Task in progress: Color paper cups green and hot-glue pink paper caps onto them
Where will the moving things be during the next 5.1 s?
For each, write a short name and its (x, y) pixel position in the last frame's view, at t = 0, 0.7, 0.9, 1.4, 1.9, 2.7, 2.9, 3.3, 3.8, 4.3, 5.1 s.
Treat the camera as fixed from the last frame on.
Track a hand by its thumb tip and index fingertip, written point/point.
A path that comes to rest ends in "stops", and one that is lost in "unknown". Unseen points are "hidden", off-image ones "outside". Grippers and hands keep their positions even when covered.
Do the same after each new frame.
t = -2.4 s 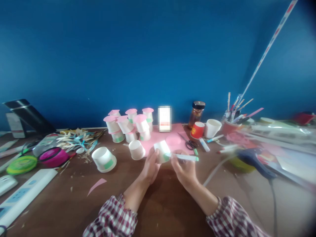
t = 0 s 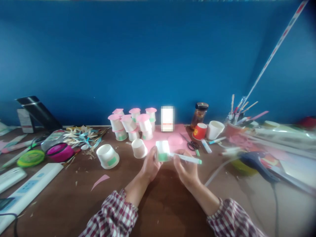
white paper cup with green patch: (163, 151) (163, 151) (163, 151) (163, 151) (163, 151) (163, 151) (162, 150) (160, 149) (159, 148) (163, 145) (166, 144)
white marker with green end: (186, 158) (181, 162) (181, 162) (181, 162) (183, 160) (185, 159) (187, 157) (191, 153) (183, 158) (184, 159) (186, 158)
left hand: (156, 146)/(161, 147) (158, 147)/(161, 150) (159, 148)/(161, 150) (159, 148)/(162, 150) (159, 147)/(162, 149) (159, 148)/(162, 148) (157, 147)/(161, 147) (153, 145)/(161, 145) (156, 147)/(162, 145) (167, 156)/(162, 144) (166, 155)/(169, 147)
right hand: (174, 156)/(173, 156) (171, 160)/(170, 158) (170, 159)/(169, 158) (170, 159)/(169, 158) (172, 158)/(171, 158) (173, 157)/(172, 158) (176, 154)/(176, 156) (181, 149)/(180, 151) (174, 154)/(174, 147) (175, 155)/(175, 148) (178, 153)/(178, 147)

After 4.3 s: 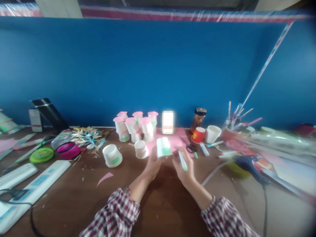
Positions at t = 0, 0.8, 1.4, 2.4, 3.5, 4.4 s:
white paper cup with green patch: (164, 147) (167, 146) (160, 147) (161, 150) (166, 153) (167, 155)
white marker with green end: (183, 160) (185, 159) (178, 158) (191, 149) (190, 152) (188, 154)
left hand: (167, 157)/(163, 145) (167, 155)/(169, 149) (155, 144)/(161, 145) (156, 146)/(160, 149) (160, 149)/(167, 149) (161, 148)/(168, 149)
right hand: (175, 156)/(175, 149) (177, 154)/(177, 149) (174, 155)/(174, 147) (185, 147)/(183, 148) (181, 150)/(180, 152) (180, 152)/(178, 153)

